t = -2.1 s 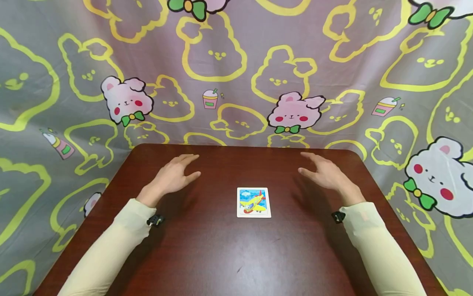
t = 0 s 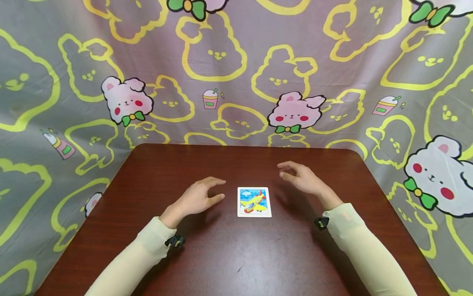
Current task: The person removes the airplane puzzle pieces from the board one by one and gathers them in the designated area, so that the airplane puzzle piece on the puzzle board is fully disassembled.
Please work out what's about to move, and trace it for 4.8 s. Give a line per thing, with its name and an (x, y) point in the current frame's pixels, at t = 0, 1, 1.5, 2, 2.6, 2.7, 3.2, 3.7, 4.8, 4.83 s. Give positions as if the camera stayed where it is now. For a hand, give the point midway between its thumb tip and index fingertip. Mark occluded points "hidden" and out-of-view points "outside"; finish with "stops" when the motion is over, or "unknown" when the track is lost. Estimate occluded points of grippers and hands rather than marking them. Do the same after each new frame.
left hand: (224, 190) (236, 201) (241, 207) (244, 212) (247, 215) stops
right hand: (279, 171) (267, 177) (261, 180) (255, 185) (250, 188) (249, 188) stops

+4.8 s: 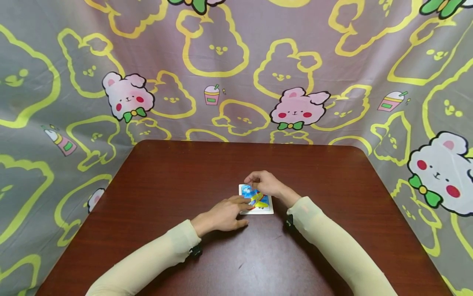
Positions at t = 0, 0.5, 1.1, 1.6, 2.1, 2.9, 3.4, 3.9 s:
blue puzzle piece with white cloud: (246, 190) (247, 190) (247, 189) (247, 189) (258, 185) (275, 183) (277, 185) (278, 186)
right hand: (247, 185) (247, 186) (247, 188) (247, 188) (258, 183) (276, 180) stops

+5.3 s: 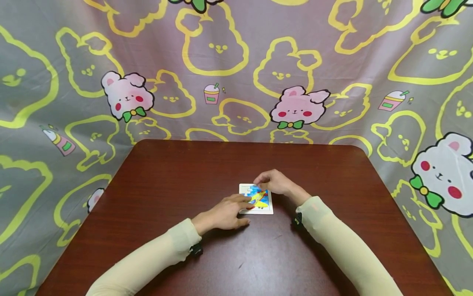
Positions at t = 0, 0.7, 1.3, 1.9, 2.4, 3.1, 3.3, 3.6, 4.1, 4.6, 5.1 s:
blue sky puzzle piece: (255, 189) (254, 189) (254, 189) (254, 190) (254, 190) (254, 187) (254, 187) (255, 187) (256, 185) (269, 184) (282, 182)
right hand: (256, 187) (255, 187) (255, 186) (255, 187) (255, 187) (255, 186) (255, 187) (256, 186) (256, 183) (269, 180) (282, 179)

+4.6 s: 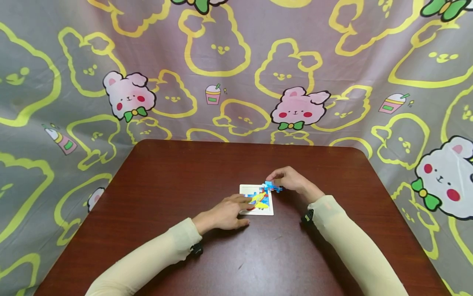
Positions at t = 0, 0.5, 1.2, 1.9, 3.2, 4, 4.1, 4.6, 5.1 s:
blue sky puzzle piece: (269, 186) (282, 184) (290, 185) (291, 186) hidden hidden hidden hidden hidden
right hand: (269, 182) (283, 181) (290, 181) (291, 181) (261, 188) stops

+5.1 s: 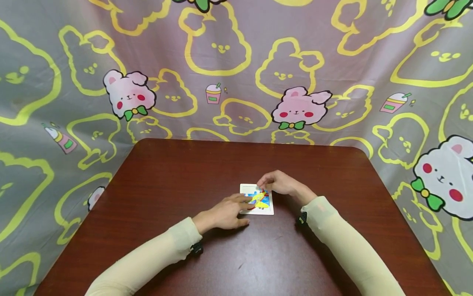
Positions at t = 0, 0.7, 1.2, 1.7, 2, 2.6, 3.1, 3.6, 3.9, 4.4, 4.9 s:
puzzle piece with red airplane tail: (265, 192) (265, 192) (263, 190) (264, 191) (265, 191) (264, 192) (263, 192) (263, 191) (267, 189) (277, 185) (290, 182)
right hand: (261, 188) (260, 191) (263, 190) (263, 192) (263, 193) (263, 194) (262, 191) (265, 190) (268, 187) (277, 181) (290, 178)

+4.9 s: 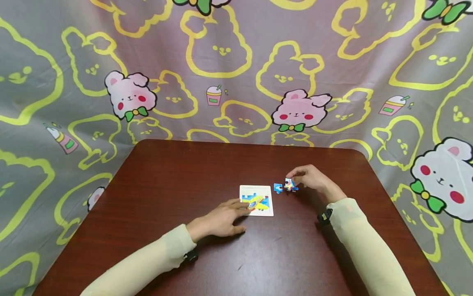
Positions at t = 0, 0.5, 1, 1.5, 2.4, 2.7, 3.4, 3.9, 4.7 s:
puzzle piece with red airplane tail: (290, 183) (300, 185) (304, 187) stops
right hand: (290, 179) (301, 180) (306, 183) (305, 183) (285, 183) (277, 183) (261, 190) (251, 193) (247, 196)

